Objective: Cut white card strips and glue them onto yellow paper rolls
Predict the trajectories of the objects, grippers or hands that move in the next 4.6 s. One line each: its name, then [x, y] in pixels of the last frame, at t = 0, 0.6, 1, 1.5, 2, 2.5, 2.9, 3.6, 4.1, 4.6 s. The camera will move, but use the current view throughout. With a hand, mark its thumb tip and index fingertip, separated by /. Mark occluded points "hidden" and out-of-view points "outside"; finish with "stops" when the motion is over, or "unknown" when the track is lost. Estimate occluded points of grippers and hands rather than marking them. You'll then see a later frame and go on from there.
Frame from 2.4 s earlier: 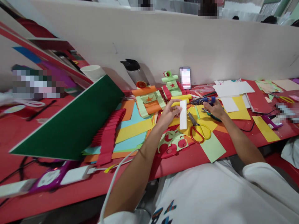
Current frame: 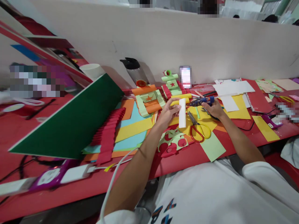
blue hot glue gun: [204, 101] [202, 104] [202, 104] [202, 104] [202, 104] [202, 103] [201, 107] [201, 109] stops
left hand: [183, 107]/[180, 101] [182, 106]/[178, 100] [181, 105]/[177, 99] [182, 106]/[178, 100] [181, 105]/[177, 99] [181, 105]/[178, 99] [179, 104]/[176, 98] stops
right hand: [200, 103]/[204, 107] [199, 106]/[205, 109] [200, 107]/[204, 109] [199, 105]/[204, 109] [200, 106]/[204, 109] [199, 105]/[204, 109] [199, 111]/[204, 112] [198, 112]/[203, 112] [198, 114]/[204, 114] [199, 114]/[205, 112]

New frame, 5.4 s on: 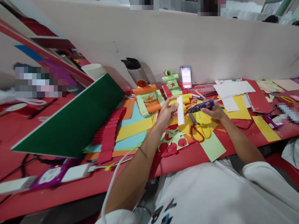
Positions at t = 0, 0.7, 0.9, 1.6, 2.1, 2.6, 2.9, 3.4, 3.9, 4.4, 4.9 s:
blue hot glue gun: [203, 106] [204, 102] [206, 101] [208, 98] [207, 98] [203, 103] [206, 102] [208, 98] [207, 98] [206, 100] [206, 100]
left hand: [180, 105]/[178, 99] [182, 106]/[180, 100] [184, 107]/[181, 100] [185, 108]/[182, 102] [185, 108]/[182, 101] [183, 107]/[180, 101] [183, 107]/[180, 100] [185, 108]/[182, 101] [185, 109]/[183, 101] [183, 106]/[181, 100] [184, 106]/[182, 100]
right hand: [199, 110]/[204, 110] [200, 105]/[202, 106] [200, 103]/[204, 107] [203, 99]/[207, 105] [201, 100]/[206, 104] [200, 105]/[203, 108] [202, 104]/[204, 107] [203, 100]/[209, 106] [202, 100]/[207, 105] [202, 103]/[205, 106] [201, 102]/[203, 105]

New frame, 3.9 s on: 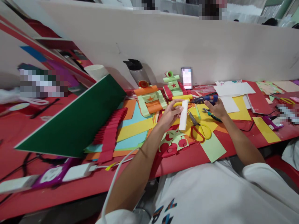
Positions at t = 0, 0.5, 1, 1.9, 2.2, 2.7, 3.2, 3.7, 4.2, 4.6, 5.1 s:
white card strip: [184, 115] [183, 113] [183, 114] [180, 109] [182, 103] [188, 102] [189, 115] [187, 116] [183, 112] stops
blue hot glue gun: [208, 99] [207, 101] [206, 101] [204, 111] [211, 98] [213, 94] [205, 99] [205, 98] [208, 98] [207, 100] [207, 100]
left hand: [186, 109]/[183, 102] [184, 107]/[181, 101] [184, 107]/[182, 101] [180, 104]/[175, 99] [177, 101]/[168, 95] [185, 106]/[174, 92] [193, 119]/[190, 104] [191, 116]/[186, 104] [185, 110]/[180, 100] stops
right hand: [203, 100]/[208, 106] [202, 104]/[205, 107] [202, 103]/[204, 106] [202, 114]/[207, 115] [206, 106]/[206, 106] [201, 98]/[204, 100] [194, 106]/[198, 105] [198, 102]/[200, 105] [206, 99]/[206, 106] [203, 101]/[208, 104] [202, 103]/[206, 104]

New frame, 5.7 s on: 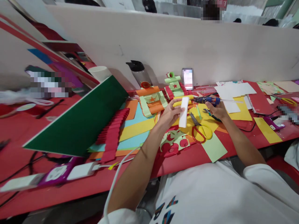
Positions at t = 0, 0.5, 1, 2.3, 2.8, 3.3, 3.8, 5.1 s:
blue hot glue gun: [208, 100] [206, 103] [206, 102] [205, 104] [204, 106] [204, 106] [204, 107] [203, 112]
right hand: [204, 102]/[209, 104] [202, 105]/[205, 105] [202, 105]/[207, 104] [202, 107]/[206, 106] [201, 111]/[205, 108] [201, 109]/[205, 107] [200, 111]/[205, 110] [200, 118]/[204, 114]

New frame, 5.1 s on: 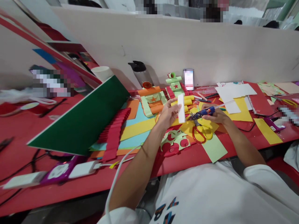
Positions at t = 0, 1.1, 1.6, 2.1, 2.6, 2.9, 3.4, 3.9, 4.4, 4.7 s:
white card strip: [181, 108] [184, 111] [186, 113] [186, 113] [184, 111] [183, 110] [176, 104] [172, 102] [177, 104] [177, 105]
blue hot glue gun: [204, 113] [206, 107] [208, 103] [209, 101] [206, 106] [204, 111] [213, 104] [215, 89] [220, 94] [215, 101]
left hand: [182, 105]/[177, 100] [185, 108]/[181, 101] [186, 109]/[182, 102] [188, 111]/[184, 103] [185, 108]/[181, 101] [184, 107]/[179, 101] [176, 101]/[168, 97] [172, 99]/[163, 96] [177, 102]/[168, 97] [177, 103]/[169, 97]
right hand: [201, 118]/[205, 114] [202, 111]/[207, 109] [204, 105]/[209, 106] [205, 102]/[211, 105] [202, 109]/[207, 108] [202, 115]/[207, 114] [215, 107]/[211, 113] [215, 103]/[214, 96] [219, 102]/[221, 102] [216, 107]/[222, 108]

